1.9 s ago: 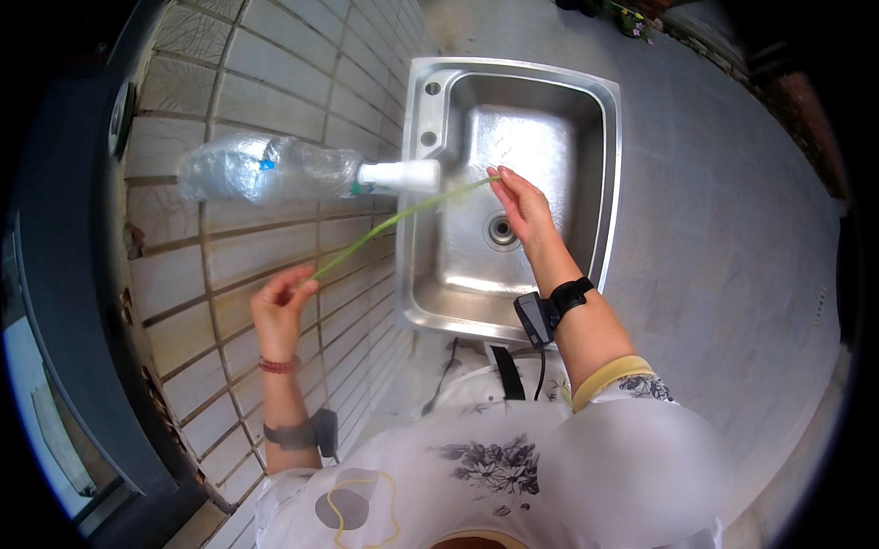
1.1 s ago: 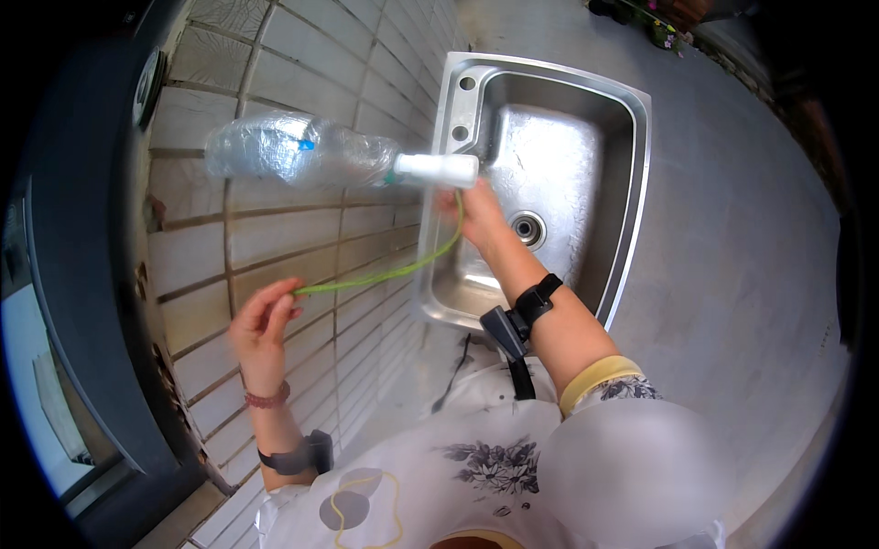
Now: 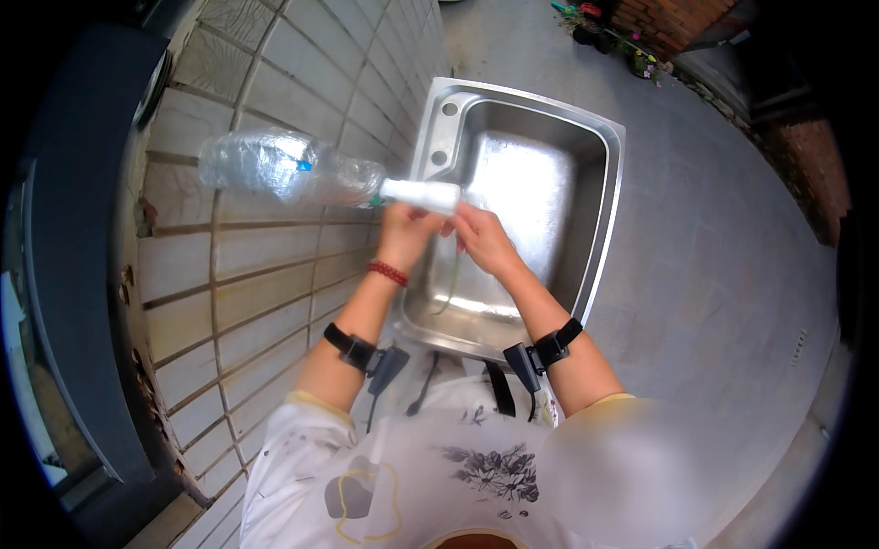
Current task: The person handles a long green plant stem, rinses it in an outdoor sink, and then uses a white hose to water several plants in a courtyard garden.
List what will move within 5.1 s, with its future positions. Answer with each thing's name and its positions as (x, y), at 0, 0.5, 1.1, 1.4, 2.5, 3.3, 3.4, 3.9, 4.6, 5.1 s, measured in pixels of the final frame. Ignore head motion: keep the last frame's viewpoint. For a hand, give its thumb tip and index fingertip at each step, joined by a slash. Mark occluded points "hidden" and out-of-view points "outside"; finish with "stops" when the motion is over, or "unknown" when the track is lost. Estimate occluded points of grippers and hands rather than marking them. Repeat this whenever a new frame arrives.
long green plant stem: (455, 268) (459, 261) (459, 269) (447, 272) (443, 219) (444, 194) (456, 220) (563, 302) (555, 334) (544, 316)
left hand: (437, 209)/(440, 199) (432, 200)/(437, 189) (446, 194)/(451, 192) (441, 211)/(438, 199) (440, 236)/(438, 238) (425, 241)/(424, 224) (448, 222)/(467, 188) (427, 201)/(443, 175) (436, 186)/(435, 167) (428, 178)/(442, 153)
right hand: (452, 217)/(441, 206) (449, 211)/(441, 220) (440, 201)/(435, 197) (433, 206)/(427, 196) (464, 167)/(455, 190) (417, 218)/(413, 208) (461, 229)/(453, 223) (595, 323)/(594, 316) (586, 392)/(586, 389) (572, 388)/(568, 382)

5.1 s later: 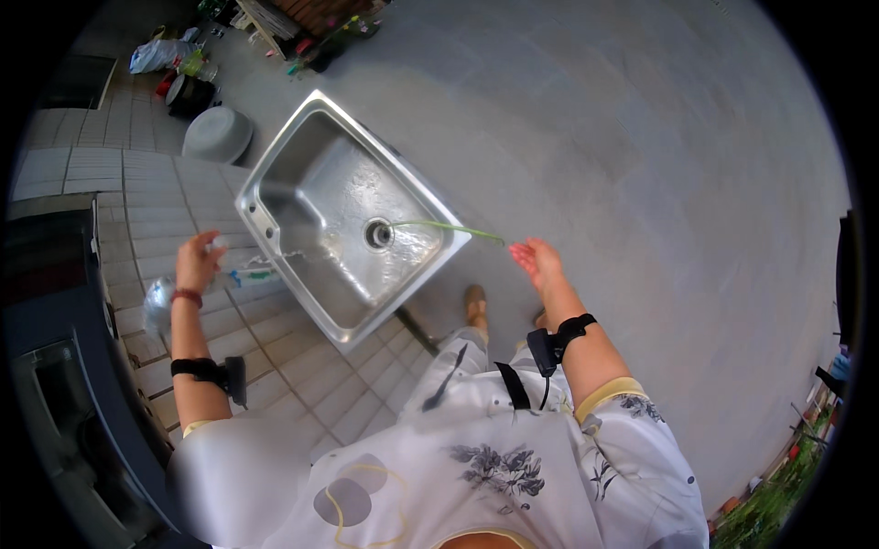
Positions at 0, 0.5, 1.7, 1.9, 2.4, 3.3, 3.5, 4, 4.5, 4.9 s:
left hand: (220, 248)/(217, 233) (213, 240)/(207, 225) (792, 218)/(792, 210) (795, 224)/(789, 215) (814, 244)/(813, 236) (835, 261)/(832, 259) unknown
right hand: (530, 239)/(527, 240) (644, 325)/(637, 323) (694, 442)/(689, 445) (731, 420)/(727, 419) (783, 414)/(780, 416) (831, 369)/(830, 370) (828, 365)/(826, 366) unknown

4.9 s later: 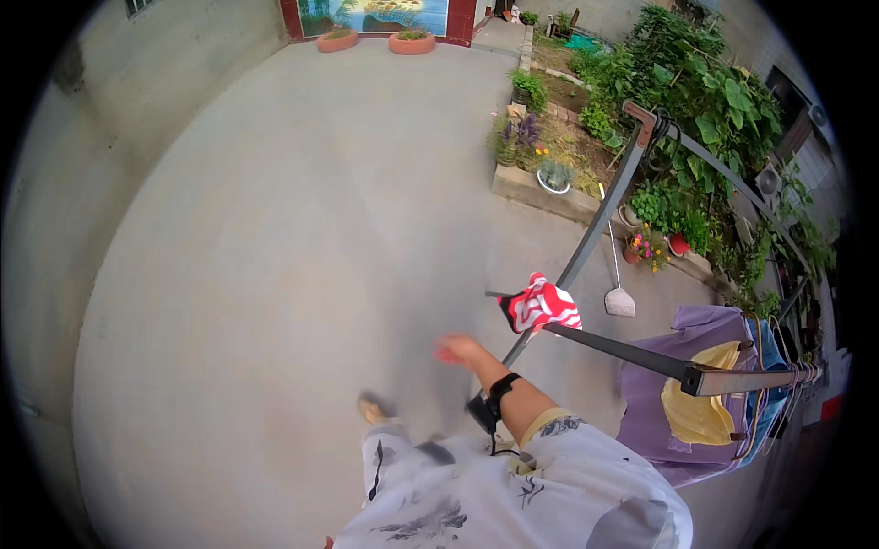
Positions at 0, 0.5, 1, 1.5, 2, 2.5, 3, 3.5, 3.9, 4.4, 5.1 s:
left hand: (329, 533)/(341, 541) (248, 249)/(252, 253) (292, 194)/(293, 197) (372, 72)/(373, 75) (371, 75)/(370, 77) (437, 25)/(436, 27) (438, 31)/(439, 32) (488, 9)/(487, 10) (495, 2)/(495, 3) outside outside
right hand: (437, 341)/(434, 344) (484, 266)/(485, 269) (462, 133)/(462, 139) (489, 121)/(490, 124) (488, 43)/(486, 46) (508, 68)/(507, 70) (513, 25)/(512, 27) (531, 36)/(530, 36) (531, 9)/(531, 10) (534, 17)/(533, 18) outside

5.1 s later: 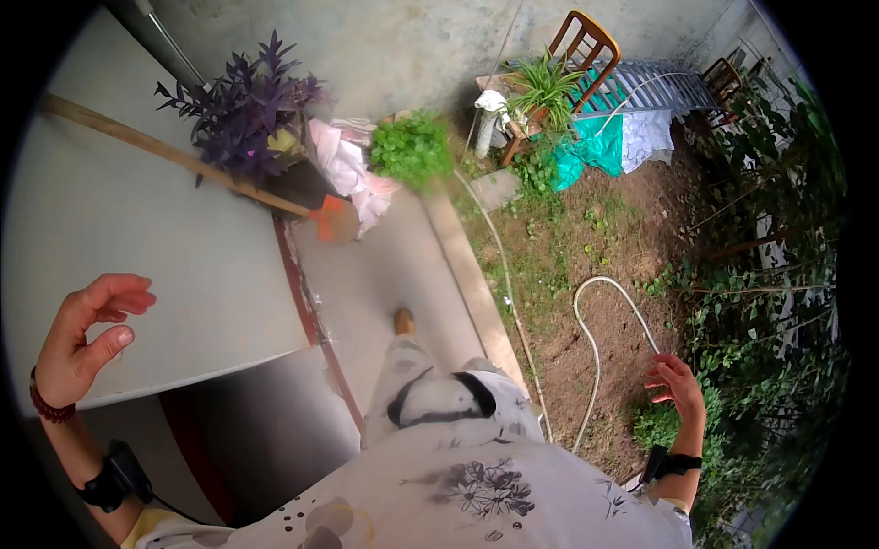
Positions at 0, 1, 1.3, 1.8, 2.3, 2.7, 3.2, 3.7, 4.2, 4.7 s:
long white garden hose: (529, 360) (529, 360) (529, 360) (457, 180) (471, 173) (480, 172) (487, 174) (486, 171) (489, 173) (495, 168)
left hand: (129, 333)/(141, 287) (465, 156)/(468, 157) (453, 158)/(455, 159) (455, 160)/(456, 159) (465, 157)/(455, 163) (472, 149)/(472, 154) (499, 135)/(499, 137) (509, 127)/(509, 130) stops
right hand: (660, 364)/(656, 358) (504, 163)/(503, 163) (488, 184)/(487, 184) (466, 190)/(467, 187) (477, 181)/(482, 178) (489, 187)/(494, 184) (513, 141)/(518, 136) (503, 144)/(507, 142) (513, 122)/(516, 122) (505, 117)/(512, 119)

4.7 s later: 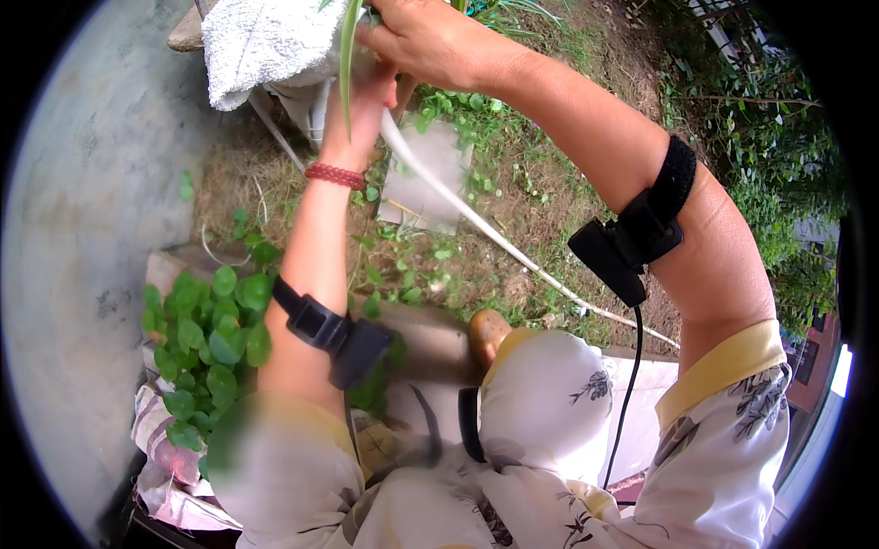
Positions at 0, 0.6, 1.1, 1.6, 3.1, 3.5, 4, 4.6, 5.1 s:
long white garden hose: (481, 224) (468, 235) (466, 236) (459, 227) (427, 208) (433, 213) (444, 218) (434, 217) (415, 213)
left hand: (392, 69)/(389, 82) (383, 60)/(370, 70) (382, 62)/(376, 73) (356, 67)/(352, 78) (348, 67)/(369, 70) (348, 49)/(364, 75) (365, 53)/(381, 75) (378, 78)/(375, 87) (356, 99)/(349, 96)
right hand: (367, 31)/(388, 19) (369, 36)/(391, 26) (371, 37)/(388, 29) (355, 60)/(366, 47) (378, 70)/(379, 66) (389, 65)/(395, 70) (390, 52)/(411, 64) (400, 73)/(411, 69) (377, 66)/(388, 61)

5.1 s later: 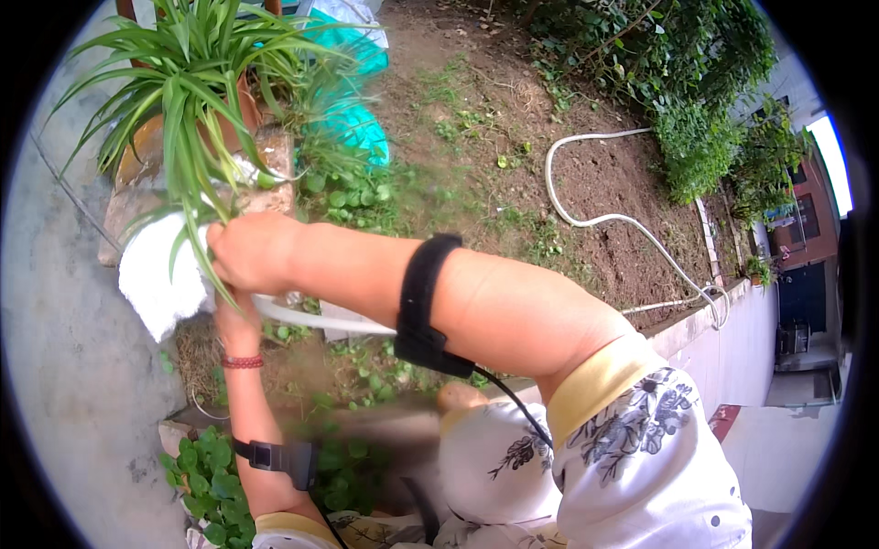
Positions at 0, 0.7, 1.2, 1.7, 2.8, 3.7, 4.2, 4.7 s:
long white garden hose: (350, 325) (657, 320) (669, 317) (673, 286) (559, 296) stops
left hand: (242, 271)/(240, 267) (242, 263)/(234, 256) (234, 246)/(218, 225) (244, 276)/(237, 266) outside (762, 417)/(756, 417) (763, 357)/(760, 358) (776, 300)/(773, 300)
right hand: (223, 265)/(235, 248) (232, 268)/(236, 242) (233, 268)/(221, 235) (233, 267)/(232, 238) (748, 420)/(743, 424) (741, 505)/(738, 505) (763, 457)/(761, 459) (778, 413)/(775, 416)

